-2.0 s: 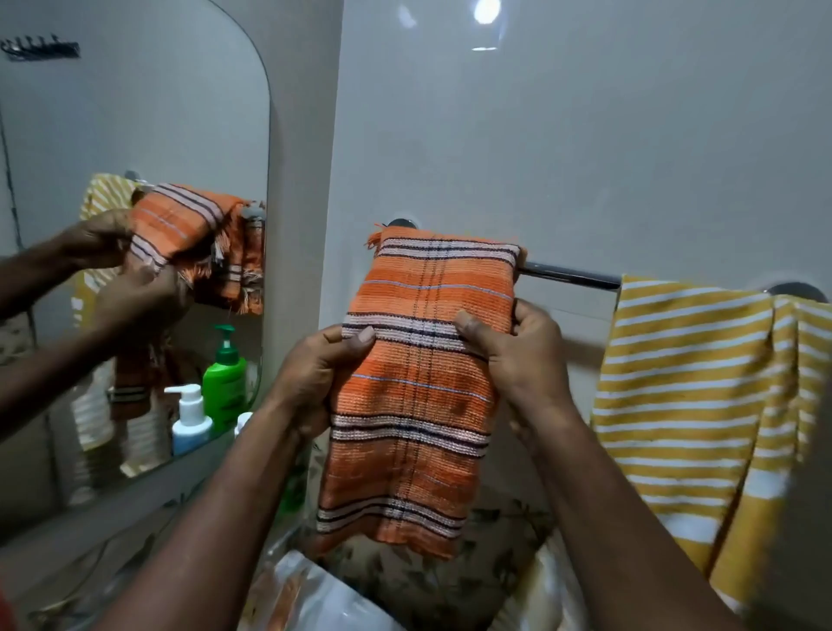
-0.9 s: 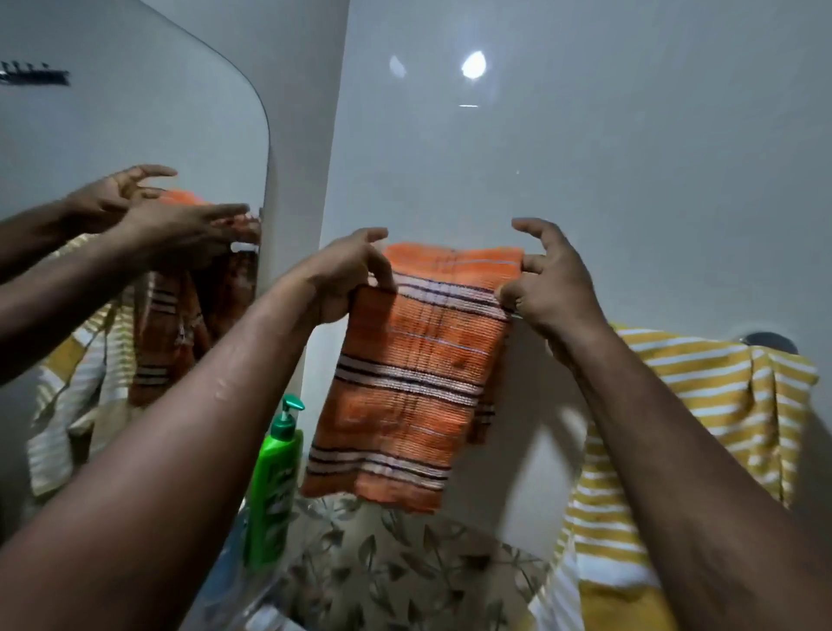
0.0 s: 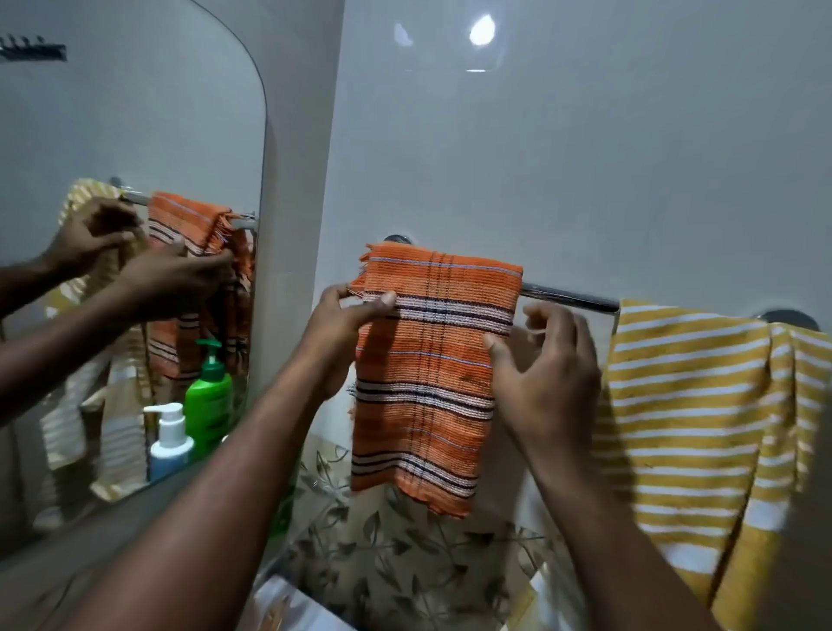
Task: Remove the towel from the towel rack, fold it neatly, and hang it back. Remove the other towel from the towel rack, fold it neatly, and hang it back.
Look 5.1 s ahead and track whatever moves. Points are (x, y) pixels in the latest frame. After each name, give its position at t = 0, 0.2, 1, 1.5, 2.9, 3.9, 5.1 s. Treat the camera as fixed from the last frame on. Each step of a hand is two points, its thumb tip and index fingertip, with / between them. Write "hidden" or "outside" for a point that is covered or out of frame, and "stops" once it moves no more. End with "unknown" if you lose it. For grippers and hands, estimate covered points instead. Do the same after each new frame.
yellow and white striped towel: (709, 455) (709, 455) (709, 455) (709, 455) (709, 455) (709, 455) (717, 551)
left hand: (397, 296)/(371, 289) (392, 379)/(391, 371) (368, 415)/(377, 409) (370, 428)/(376, 422) (363, 438)/(380, 433) (358, 444)/(368, 448) (652, 408)/(629, 392)
right hand: (487, 339)/(525, 313) (453, 408)/(478, 394) (425, 480)/(449, 456) (447, 468)/(461, 443) (446, 506)/(452, 490) (426, 477)/(439, 473) (758, 446)/(814, 446)

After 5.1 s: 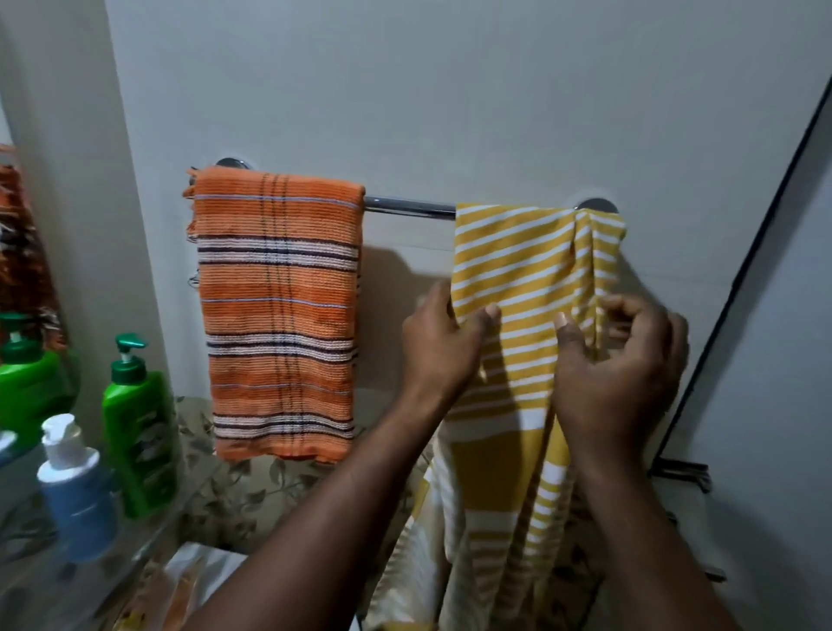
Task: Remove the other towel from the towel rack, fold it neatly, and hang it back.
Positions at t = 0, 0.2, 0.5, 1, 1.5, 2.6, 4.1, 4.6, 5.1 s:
yellow and white striped towel: (510, 403) (511, 401) (526, 405) (529, 452) (538, 618) outside outside outside outside
left hand: (492, 302)/(475, 292) (486, 305)/(485, 304) (479, 344)/(498, 348) (551, 549)/(555, 540) outside unknown
right hand: (567, 317)/(606, 309) (548, 307)/(582, 308) (590, 350)/(595, 381) (619, 572)/(629, 583) outside unknown

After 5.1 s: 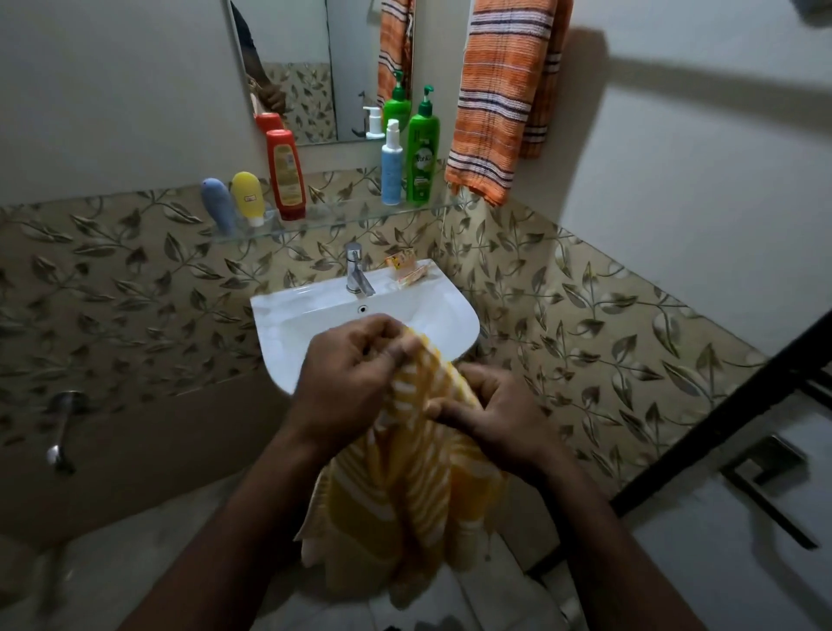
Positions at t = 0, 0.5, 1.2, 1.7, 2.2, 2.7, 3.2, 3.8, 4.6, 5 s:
yellow and white striped towel: (406, 475) (428, 495) (417, 453) (413, 473) (411, 466) (414, 473) (418, 472) (412, 505) (417, 485) (407, 495)
left hand: (414, 336)/(411, 350) (449, 382)/(456, 331) (370, 329)/(358, 338) (421, 347)/(413, 335) (386, 332)/(396, 344) (416, 354)/(415, 372) (435, 371)/(444, 362) (453, 390)/(443, 396) (431, 385)/(437, 380) (439, 380)/(432, 382)
right hand: (425, 408)/(436, 402) (444, 370)/(442, 370) (516, 406)/(499, 396) (486, 368)/(504, 365) (487, 370)/(489, 364) (528, 349)/(517, 347) (518, 350)/(504, 343) (456, 413)/(447, 375) (507, 358)/(507, 349) (444, 394)/(440, 381)

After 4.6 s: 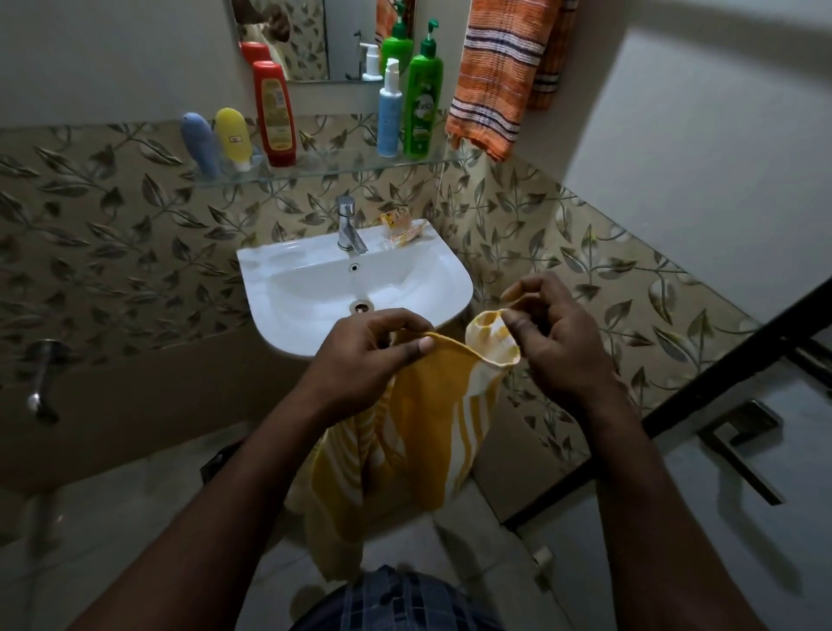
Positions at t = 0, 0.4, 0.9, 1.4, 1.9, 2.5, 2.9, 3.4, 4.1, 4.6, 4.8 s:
yellow and white striped towel: (410, 436) (399, 445) (427, 439) (399, 456) (411, 432) (405, 449) (394, 455) (413, 446) (399, 454) (409, 452) (408, 458)
left hand: (428, 338)/(434, 333) (435, 334)/(428, 336) (433, 383)/(427, 396) (445, 345)/(441, 348) (422, 387)/(423, 385) (438, 349)/(444, 343) (448, 382)/(429, 368) (421, 337)/(433, 341) (389, 366)/(398, 355) (435, 346)/(437, 344) (446, 354)/(435, 353)
right hand: (506, 313)/(507, 303) (441, 347)/(437, 334) (556, 302)/(554, 291) (448, 374)/(430, 333) (510, 318)/(503, 302) (452, 360)/(430, 338) (477, 333)/(471, 325) (465, 367)/(456, 323) (497, 348)/(489, 316) (449, 364)/(453, 354) (431, 389)/(428, 340)

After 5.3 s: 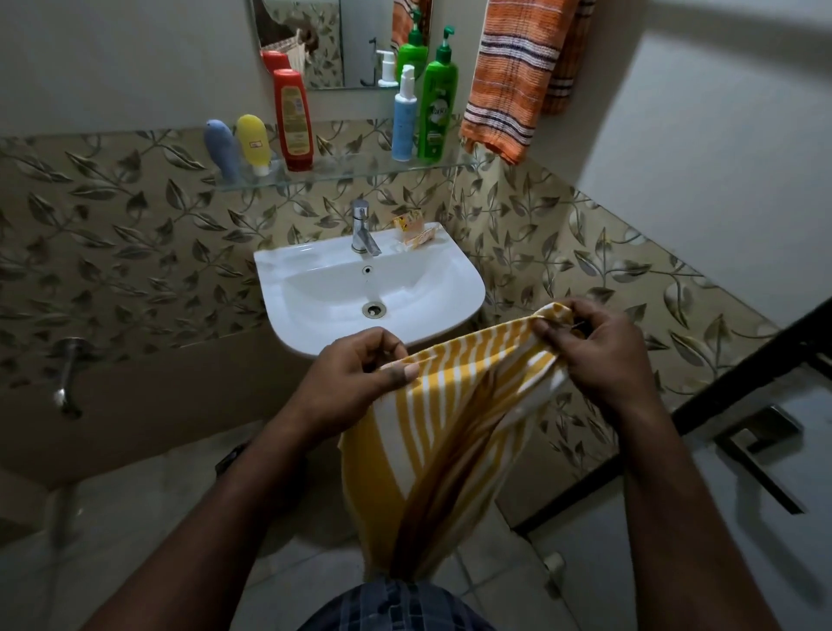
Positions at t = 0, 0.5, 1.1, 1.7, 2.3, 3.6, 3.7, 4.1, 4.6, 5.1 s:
yellow and white striped towel: (435, 442) (419, 461) (457, 439) (446, 448) (402, 460) (421, 439) (420, 452) (413, 442) (400, 435) (387, 420)
left hand: (416, 365)/(406, 366) (460, 347)/(459, 347) (391, 399)/(393, 397) (456, 336)/(445, 337) (410, 319)/(412, 343) (406, 351)/(425, 312) (440, 353)/(448, 327) (428, 344)/(432, 331) (394, 343)/(406, 338) (346, 324)/(352, 318)
right hand: (534, 324)/(539, 309) (439, 384)/(427, 345) (552, 328)/(552, 319) (450, 370)/(466, 364) (424, 392)/(435, 383) (453, 347)/(471, 343) (450, 338)/(466, 336) (444, 364)/(470, 368) (478, 361)/(499, 366) (479, 362)/(478, 357)

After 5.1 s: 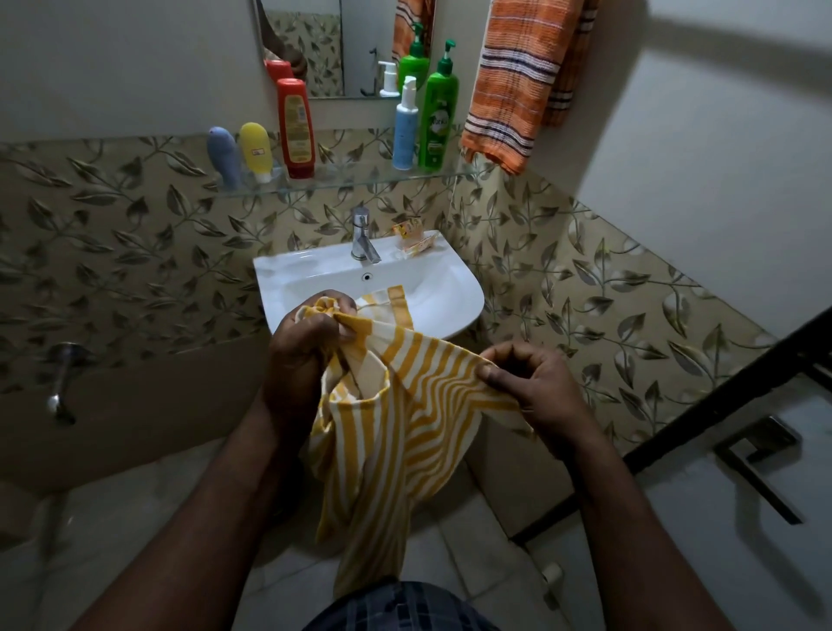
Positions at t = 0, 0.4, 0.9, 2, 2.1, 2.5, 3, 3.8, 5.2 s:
yellow and white striped towel: (390, 429) (392, 437) (421, 446) (407, 446) (410, 444) (427, 445) (427, 450) (420, 439) (424, 465)
left hand: (351, 332)/(357, 326) (379, 323)/(395, 324) (447, 344)/(444, 320) (464, 334)/(452, 320) (461, 312)/(454, 308) (461, 309)/(451, 314) (459, 345)/(448, 358) (412, 347)/(392, 380) (442, 371)/(459, 359)
right hand: (481, 370)/(480, 365) (458, 351)/(449, 347) (437, 320)/(475, 315) (480, 315)/(485, 305) (481, 312)/(489, 300) (484, 307)/(500, 299) (492, 294)/(489, 279) (557, 298)/(541, 281) (468, 350)/(466, 354)

